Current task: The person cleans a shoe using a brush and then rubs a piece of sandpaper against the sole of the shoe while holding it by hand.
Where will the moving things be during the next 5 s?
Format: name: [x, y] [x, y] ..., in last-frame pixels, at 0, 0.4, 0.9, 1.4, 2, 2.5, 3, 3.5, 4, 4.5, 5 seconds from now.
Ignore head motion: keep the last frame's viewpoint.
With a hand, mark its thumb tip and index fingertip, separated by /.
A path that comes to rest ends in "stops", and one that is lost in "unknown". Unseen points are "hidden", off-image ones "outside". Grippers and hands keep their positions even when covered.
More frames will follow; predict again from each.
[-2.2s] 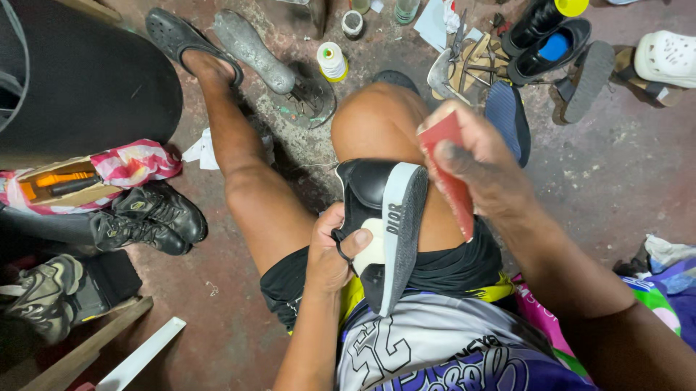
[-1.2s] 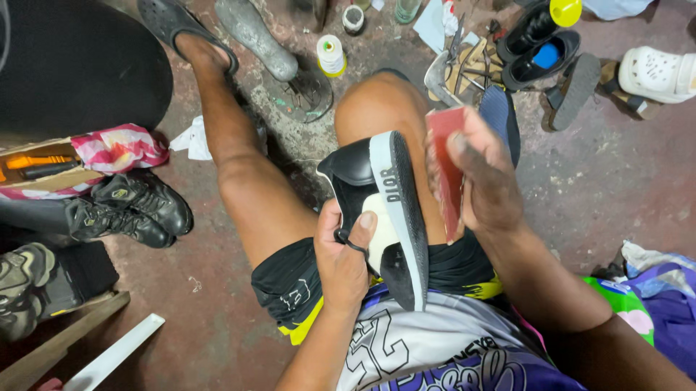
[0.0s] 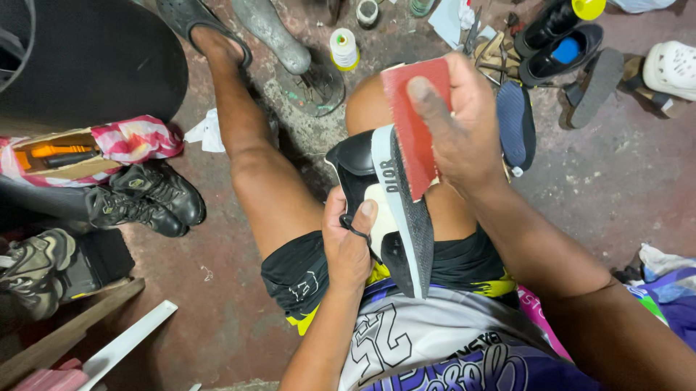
black and white Dior sneaker: [389, 209] [391, 210] [382, 219] [353, 177] [350, 161] [354, 154] [329, 112] [327, 104] [332, 101] [338, 104] [321, 118]
red sandpaper piece: [416, 123] [399, 132] [428, 102] [381, 155] [380, 178] [389, 206] [359, 136] [353, 136] [363, 153] [388, 179] [451, 183]
left hand: [370, 200]/[366, 186] [364, 204]/[361, 188] [346, 206]/[353, 177] [322, 162]/[325, 134] [323, 145]/[324, 130] [320, 131]/[323, 113] [287, 91]/[299, 78] [287, 87]/[299, 73] [289, 81]/[303, 70] [284, 81]/[299, 69] [264, 104]/[308, 79]
right hand: [416, 96]/[418, 97] [381, 95]/[406, 89] [415, 63]/[424, 59] [368, 123]/[377, 115] [358, 171]/[374, 150] [371, 199]/[385, 179] [340, 119]/[356, 108] [334, 123]/[353, 109] [352, 146]/[368, 132] [377, 182]/[396, 160] [453, 159]/[453, 150]

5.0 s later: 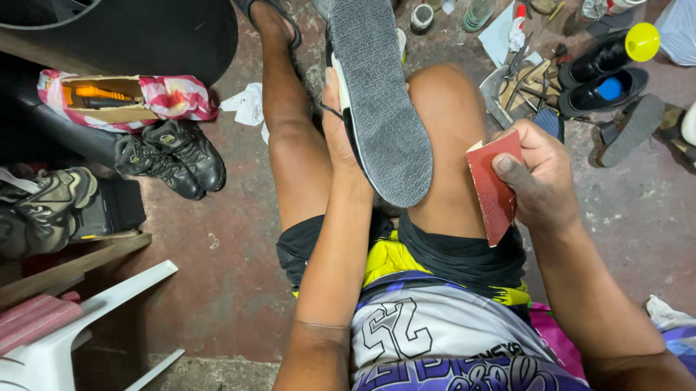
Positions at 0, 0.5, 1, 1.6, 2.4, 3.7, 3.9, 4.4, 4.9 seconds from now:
black and white Dior sneaker: [377, 98] [354, 103] [339, 91] [420, 133] [428, 168] [422, 162] [435, 168] [446, 177] [441, 190]
red sandpaper piece: [494, 185] [492, 186] [461, 222] [545, 173] [552, 138] [480, 148] [509, 68] [502, 109] [485, 159]
left hand: [326, 73]/[372, 57] [308, 84]/[352, 68] [276, 85]/[318, 47] [346, 197]/[361, 144] [376, 209]/[392, 183] [387, 205]/[391, 188] [401, 222]/[400, 204] [450, 230]/[395, 121] [466, 225]/[462, 81]
right hand: [502, 159]/[501, 153] [500, 161]/[498, 155] [466, 195]/[449, 191] [550, 150]/[540, 149] [575, 95]/[554, 87] [486, 99]/[504, 97] [515, 32]/[521, 40] [535, 64]/[519, 68] [492, 125]/[497, 120]

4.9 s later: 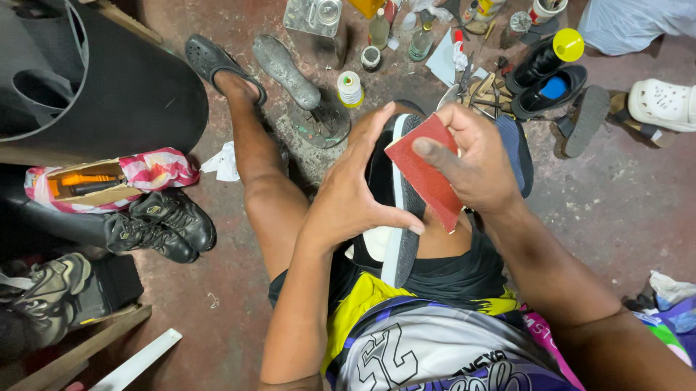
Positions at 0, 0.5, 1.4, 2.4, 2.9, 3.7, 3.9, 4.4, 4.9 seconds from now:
black and white Dior sneaker: [391, 204] [399, 207] [393, 202] [392, 218] [369, 221] [374, 240] [379, 244] [371, 242] [373, 243]
red sandpaper piece: [427, 168] [431, 158] [435, 160] [423, 106] [392, 159] [398, 191] [397, 184] [429, 175] [414, 204]
left hand: [423, 232]/[385, 106] [430, 232]/[392, 110] [428, 237]/[379, 116] [407, 250]/[374, 149] [361, 246]/[343, 156] [353, 218]/[365, 175] [357, 221]/[369, 177] [347, 221]/[364, 176] [350, 222]/[364, 176]
right hand: [424, 138]/[429, 133] [408, 136]/[433, 122] [410, 126]/[424, 116] [415, 78]/[423, 79] [385, 119]/[378, 126] [375, 166]/[385, 167] [377, 158]/[388, 159] [423, 143]/[419, 152] [383, 178]/[393, 173]

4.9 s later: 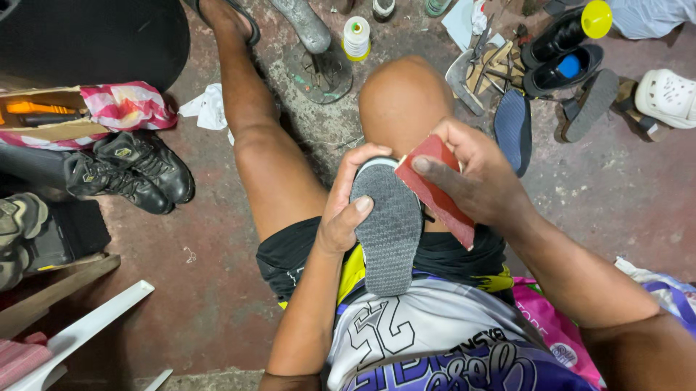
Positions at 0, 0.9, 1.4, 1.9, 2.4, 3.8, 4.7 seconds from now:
black and white Dior sneaker: [387, 225] [398, 224] [380, 208] [378, 204] [373, 209] [367, 224] [358, 219]
red sandpaper piece: [437, 187] [413, 164] [423, 157] [406, 157] [402, 158] [406, 198] [370, 173]
left hand: [367, 201]/[383, 149] [391, 211]/[386, 145] [379, 194]/[366, 137] [379, 188]/[361, 136] [346, 181]/[360, 131] [368, 220]/[365, 164] [322, 169]/[340, 135]
right hand: [408, 154]/[417, 149] [383, 147]/[393, 136] [416, 121]/[416, 125] [396, 138]/[404, 136] [404, 117]/[401, 120] [398, 151]/[397, 154] [356, 167]/[367, 153]

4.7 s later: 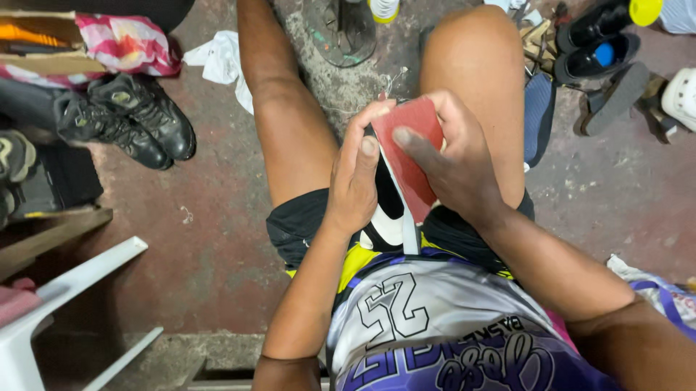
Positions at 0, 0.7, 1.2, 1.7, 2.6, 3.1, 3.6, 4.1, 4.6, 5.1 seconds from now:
black and white Dior sneaker: [394, 201] [384, 198] [386, 199] [353, 207] [372, 219] [378, 224] [382, 225] [388, 227] [371, 230] [367, 223]
red sandpaper piece: [410, 152] [392, 146] [392, 125] [457, 177] [387, 211] [383, 150] [380, 132] [401, 156] [383, 156] [388, 213]
left hand: [365, 143]/[382, 108] [333, 129]/[367, 98] [342, 140]/[371, 106] [283, 126]/[331, 108] [324, 131]/[370, 119] [328, 134]/[368, 115] [337, 141]/[368, 122] [345, 131]/[377, 119] [329, 137]/[364, 115] [311, 137]/[361, 118]
right hand: [398, 144]/[409, 130] [382, 136]/[396, 121] [380, 102]/[390, 94] [451, 158]/[456, 148] [356, 185]/[371, 165] [363, 145]/[379, 130] [373, 116]/[390, 103] [360, 135]/[373, 113] [372, 143]/[384, 128] [373, 184]/[382, 164]

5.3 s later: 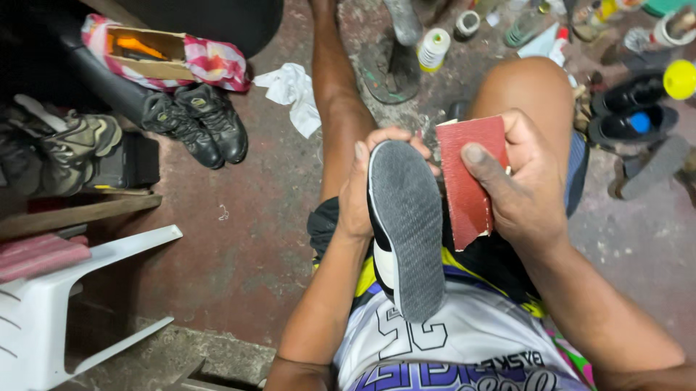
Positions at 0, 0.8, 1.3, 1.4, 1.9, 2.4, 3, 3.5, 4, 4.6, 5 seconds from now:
black and white Dior sneaker: [406, 226] [415, 232] [421, 229] [418, 229] [429, 214] [423, 213] [423, 215] [424, 217] [421, 224] [429, 221] [425, 219]
red sandpaper piece: [472, 177] [437, 177] [441, 150] [443, 186] [485, 178] [485, 178] [486, 180] [467, 173] [446, 192] [476, 158] [464, 212]
left hand: [356, 142]/[405, 137] [384, 142]/[421, 131] [396, 139]/[427, 127] [397, 138]/[431, 130] [405, 167]/[434, 133] [383, 169]/[421, 139] [376, 176]/[421, 146] [395, 139]/[433, 134] [402, 140]/[439, 135] [413, 136]/[445, 132] [410, 133]/[447, 131]
right hand: [463, 152]/[466, 139] [422, 148]/[437, 136] [430, 134]/[446, 124] [430, 160]/[446, 149] [495, 151]/[494, 142] [491, 154]/[494, 146] [491, 158]/[493, 146] [468, 151]/[476, 140] [432, 158]/[446, 148] [479, 144]/[484, 135] [452, 182]/[465, 168]

